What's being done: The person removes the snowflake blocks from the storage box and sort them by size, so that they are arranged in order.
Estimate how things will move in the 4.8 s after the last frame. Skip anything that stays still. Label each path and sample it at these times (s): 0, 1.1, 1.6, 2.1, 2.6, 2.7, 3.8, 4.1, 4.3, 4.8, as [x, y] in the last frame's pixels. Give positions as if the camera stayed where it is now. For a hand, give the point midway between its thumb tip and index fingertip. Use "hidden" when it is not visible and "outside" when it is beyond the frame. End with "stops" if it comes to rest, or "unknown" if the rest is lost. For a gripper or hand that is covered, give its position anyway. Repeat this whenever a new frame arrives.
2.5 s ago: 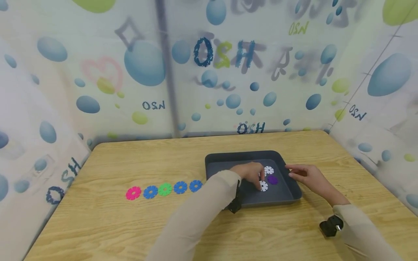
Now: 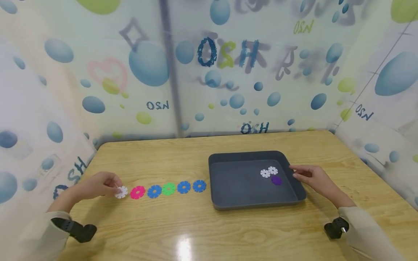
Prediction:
left hand: [118, 190] [119, 192] [145, 177] [200, 168] [236, 169] [241, 168] [262, 175] [261, 177] [260, 178] [254, 173]

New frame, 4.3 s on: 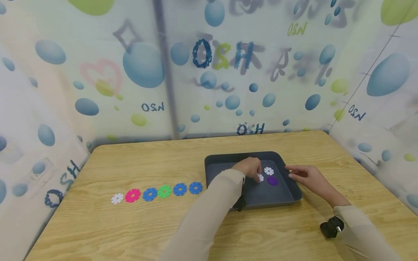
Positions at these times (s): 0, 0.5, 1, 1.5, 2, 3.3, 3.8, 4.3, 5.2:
white snowflake block: [259, 178] [254, 175] [237, 173] [207, 178] [165, 183] [103, 197] stops
left hand: [256, 178] [250, 174] [234, 172] [204, 175] [161, 182] [100, 195] [101, 192] [140, 176] [238, 178]

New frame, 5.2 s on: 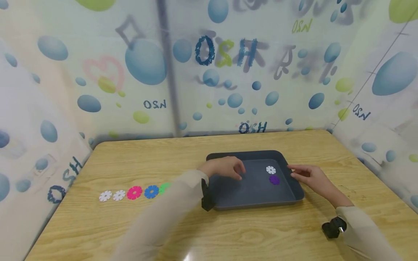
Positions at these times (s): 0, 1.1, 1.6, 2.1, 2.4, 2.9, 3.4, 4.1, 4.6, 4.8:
purple snowflake block: [274, 180] [275, 181] [272, 183] [264, 182] [253, 180] [217, 177] [172, 178] [106, 188] [91, 197] [91, 197]
left hand: [239, 176] [271, 181] [268, 183] [260, 179] [248, 177] [212, 175] [166, 175] [101, 187] [86, 195] [87, 193]

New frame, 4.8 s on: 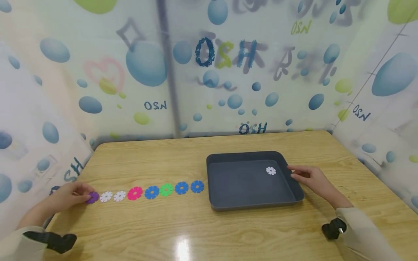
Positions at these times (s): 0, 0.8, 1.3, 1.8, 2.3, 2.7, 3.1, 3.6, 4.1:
white snowflake block: [271, 170] [271, 170] [271, 170] [271, 170] [271, 170] [271, 170] [271, 170] [271, 172] [264, 175]
left hand: [88, 194] [89, 190] [141, 176] [207, 170] [240, 174] [259, 173] [267, 171] [268, 174] [263, 175]

